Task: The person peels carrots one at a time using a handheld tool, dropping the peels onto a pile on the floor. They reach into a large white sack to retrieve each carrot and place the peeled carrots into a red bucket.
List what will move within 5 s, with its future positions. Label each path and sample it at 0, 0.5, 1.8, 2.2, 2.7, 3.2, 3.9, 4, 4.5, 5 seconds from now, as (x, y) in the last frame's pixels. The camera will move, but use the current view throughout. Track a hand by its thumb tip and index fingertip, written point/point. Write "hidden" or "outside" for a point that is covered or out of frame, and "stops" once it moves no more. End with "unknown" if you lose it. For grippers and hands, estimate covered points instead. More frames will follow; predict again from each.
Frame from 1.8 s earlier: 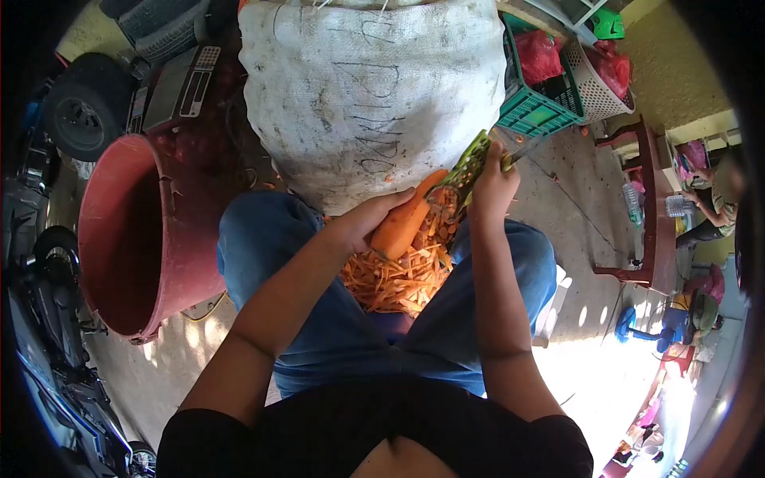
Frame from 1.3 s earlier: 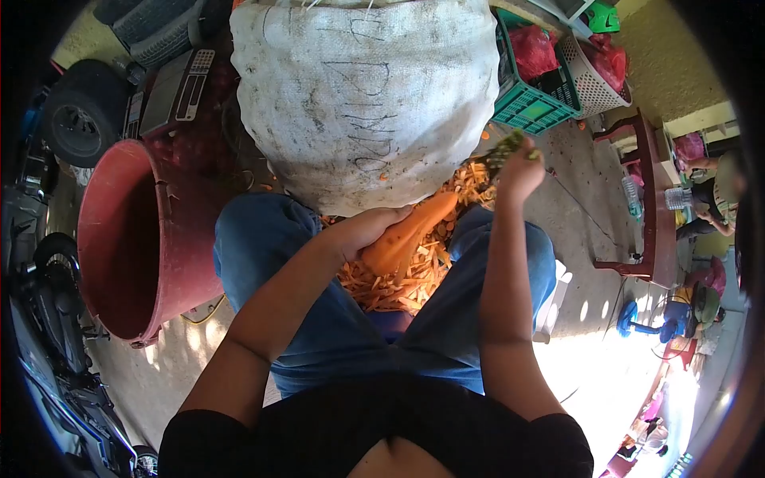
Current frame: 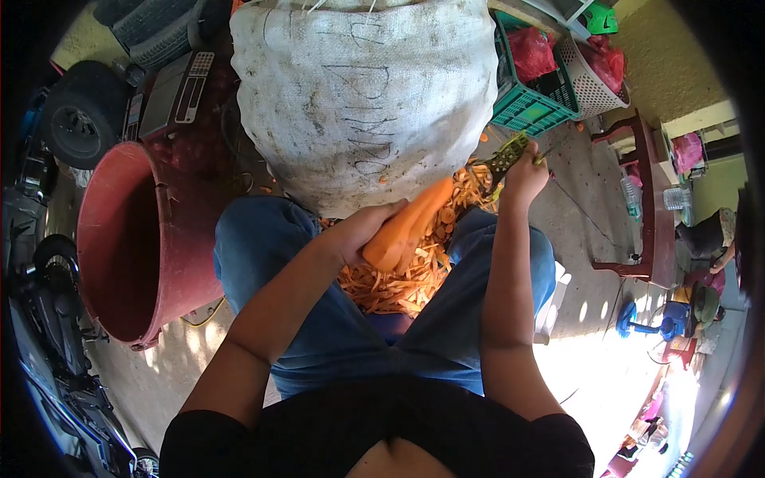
thick orange carrot: (405, 228) (408, 233) (393, 189) (394, 221) (390, 191) (404, 190) (397, 195) (398, 198) (434, 268) (325, 181)
green vegetable peeler: (501, 161) (447, 166) (431, 220) (433, 218) (406, 243) (434, 218) (431, 229) (430, 231) (420, 202) (456, 198)
small green-handled knife: (541, 157) (485, 154) (427, 176) (431, 176) (406, 171) (458, 153) (419, 193) (420, 195) (429, 170) (466, 158)
left hand: (403, 201)/(420, 221) (406, 202)/(423, 222) (403, 203)/(390, 190) (402, 234)/(396, 212) (394, 192)/(395, 175) (379, 205)/(378, 182) (406, 224)/(405, 205) (405, 230)/(402, 214) (422, 281)/(434, 252) (327, 199)/(319, 173)
right hand: (529, 140)/(517, 150) (472, 141)/(467, 153) (424, 183)/(436, 187) (423, 177)/(433, 184) (387, 197)/(377, 194) (436, 159)/(429, 170) (427, 199)/(434, 191) (423, 197)/(429, 190) (429, 173)/(437, 178) (463, 163)/(468, 172)

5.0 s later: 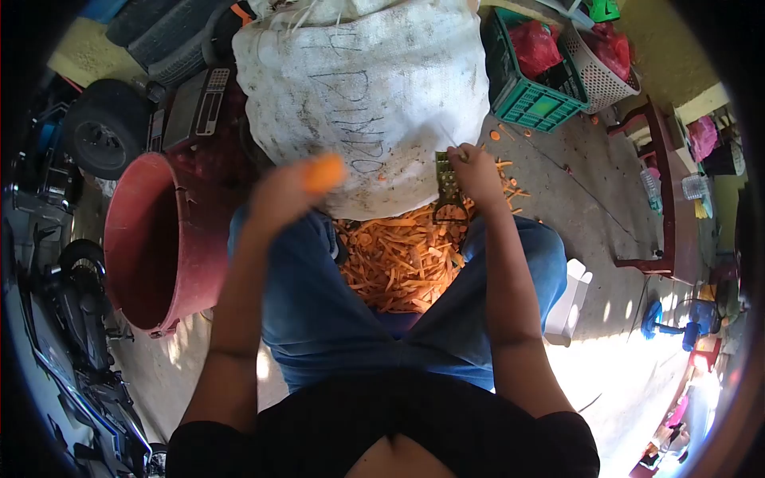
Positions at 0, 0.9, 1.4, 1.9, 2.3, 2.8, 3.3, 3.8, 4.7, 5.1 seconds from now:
green vegetable peeler: (448, 185) (446, 185) (449, 187) (444, 186) (443, 185) (440, 181) (440, 181) (435, 181) (445, 173) (454, 167)
small green-handled knife: (455, 146) (452, 143) (446, 146) (438, 146) (435, 145) (431, 144) (430, 145) (425, 145) (438, 136) (472, 133)
left hand: (321, 190)/(314, 167) (182, 118)/(182, 108) (346, 31)/(342, 28) (355, 26)/(339, 29) (397, 23)/(391, 9) (400, 29)/(393, 16) (402, 26)/(395, 16) (402, 22)/(393, 13) outside (312, 58)/(347, 71)
right hand: (451, 150)/(459, 160) (450, 148)/(459, 157) (449, 154)/(457, 156) (446, 157)/(453, 155) (447, 156)/(451, 153) (445, 161)/(449, 154) (445, 160)/(447, 152) (439, 156)/(443, 152) (448, 148)/(451, 144) (459, 131)/(458, 138)

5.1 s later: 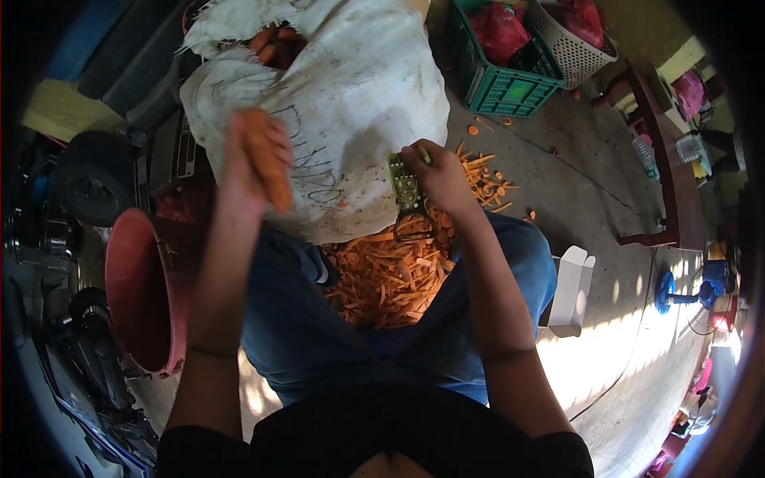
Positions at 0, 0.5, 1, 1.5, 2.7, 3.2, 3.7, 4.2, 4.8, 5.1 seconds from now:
slender orange carrot: (265, 159) (336, 229) (349, 228) (363, 242) (357, 245) (360, 230) (364, 244) (367, 251) (362, 251) (361, 237)
green vegetable peeler: (406, 191) (408, 190) (428, 177) (368, 212) (360, 214) (408, 180) (453, 159) (422, 163) (376, 199) (427, 167)
small green-handled knife: (421, 149) (445, 157) (473, 154) (403, 172) (391, 176) (450, 154) (493, 139) (460, 145) (411, 167) (475, 142)
left hand: (231, 114)/(271, 116) (304, 201)/(332, 203) (337, 213)/(347, 202) (358, 212)/(378, 217) (354, 207)/(376, 217) (354, 214)/(374, 229) (359, 221)/(381, 236) (360, 227)/(383, 242) (356, 219)/(377, 233) (352, 210)/(376, 226)
right hand: (405, 152)/(408, 158) (424, 154)/(418, 163) (450, 149)/(440, 150) (378, 176)/(382, 184) (372, 174)/(377, 180) (429, 144)/(423, 154) (472, 132)/(471, 143) (442, 136)/(439, 146) (394, 159)/(396, 165) (453, 135)/(448, 144)

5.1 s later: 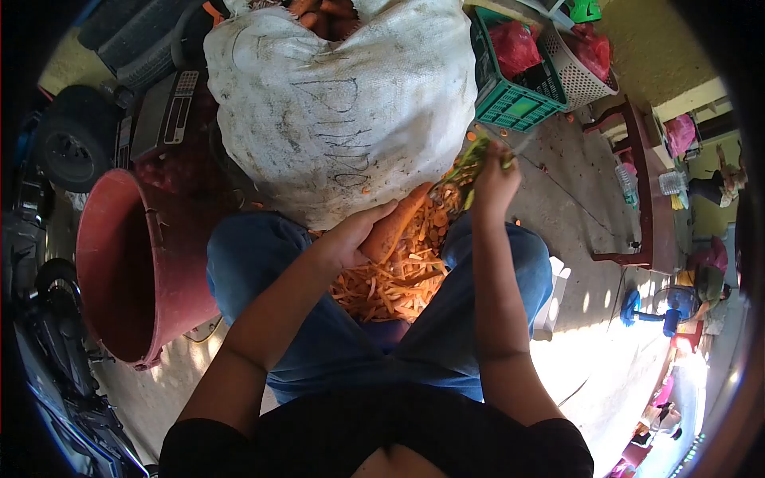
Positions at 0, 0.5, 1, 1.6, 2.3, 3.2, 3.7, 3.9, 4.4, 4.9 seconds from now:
slender orange carrot: (393, 227) (403, 249) (390, 227) (397, 248) (404, 248) (401, 231) (401, 235) (406, 232) (385, 208) (388, 216)
green vegetable peeler: (465, 168) (497, 161) (405, 194) (481, 165) (467, 159) (470, 167) (443, 168) (494, 163) (422, 180) (406, 192)
small green-handled knife: (513, 154) (538, 159) (446, 160) (523, 153) (506, 152) (515, 153) (485, 153) (535, 158) (469, 155) (448, 165)
left hand: (390, 199)/(408, 217) (399, 221)/(415, 238) (377, 203)/(399, 208) (398, 223)/(409, 238) (399, 219)/(413, 235) (397, 214)/(412, 227) (393, 212)/(410, 224) (399, 212)/(417, 224) (377, 196)/(396, 199) (382, 195)/(404, 199)
right hand: (496, 143)/(487, 150) (522, 141)/(516, 149) (426, 156)/(423, 164) (507, 141)/(500, 151) (493, 140)/(487, 151) (500, 144)/(489, 152) (469, 147)/(463, 152) (523, 144)/(511, 149) (448, 146)/(441, 155) (431, 156)/(424, 162)

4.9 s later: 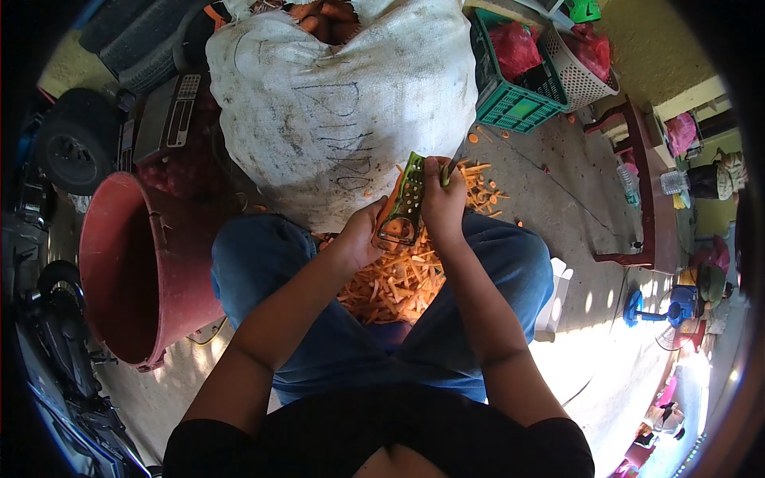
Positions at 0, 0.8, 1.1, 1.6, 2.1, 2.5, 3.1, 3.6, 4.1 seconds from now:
slender orange carrot: (390, 219) (386, 203) (399, 282) (374, 209) (401, 197) (374, 182) (386, 199) (386, 206) (376, 183)
green vegetable peeler: (408, 195) (421, 226) (417, 225) (392, 243) (423, 217) (409, 222) (413, 226) (413, 220) (408, 231)
small green-handled knife: (449, 167) (413, 189) (406, 184) (390, 179) (442, 159) (406, 181) (410, 182) (416, 181) (402, 190)
left hand: (384, 197)/(406, 201) (392, 216)/(387, 200) (406, 277)/(408, 265) (384, 214)/(385, 183) (387, 223)/(382, 203) (377, 208)/(373, 193) (387, 227)/(386, 213) (396, 233)/(393, 227) (387, 207)/(384, 196)
right hand: (432, 158)/(425, 165) (411, 196)/(420, 192) (410, 194)/(420, 194) (372, 203)/(362, 199) (421, 167)/(412, 173) (403, 187)/(410, 187) (408, 190)/(414, 185) (412, 189)/(420, 195) (405, 196)/(416, 195)

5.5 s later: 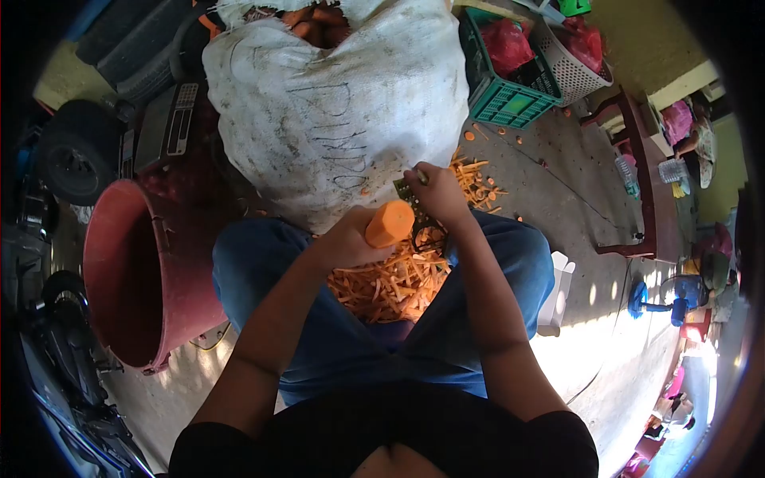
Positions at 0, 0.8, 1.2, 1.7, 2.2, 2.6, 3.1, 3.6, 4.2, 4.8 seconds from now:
large orange carrot: hidden hidden hidden hidden hidden (296, 1) (378, 237) (379, 222) (386, 229) (376, 234)
green vegetable peeler: (417, 210) (436, 203) (440, 197) (468, 171) (464, 156) (461, 158) (450, 175) (449, 175) (391, 198) (379, 201)
small green-handled knife: (417, 172) (435, 163) (448, 153) (476, 142) (471, 124) (469, 127) (462, 140) (485, 148) (426, 158) (413, 162)
left hand: (393, 248)/(396, 229) (167, 289)/(164, 281) (148, 216)/(147, 207) (303, 31)/(300, 26) (301, 34)/(300, 31) (277, 1)/outside (332, 193)/(358, 201) (368, 208)/(391, 216) (381, 199)/(401, 203) (368, 194)/(391, 201)
right hand: (409, 175)/(417, 181) (433, 170)/(440, 171) (435, 164)/(438, 167) (470, 142)/(474, 149) (466, 125)/(469, 135) (462, 128)/(466, 138) (452, 143)/(454, 150) (461, 145)/(452, 148) (409, 159)/(409, 166) (391, 164)/(391, 172)

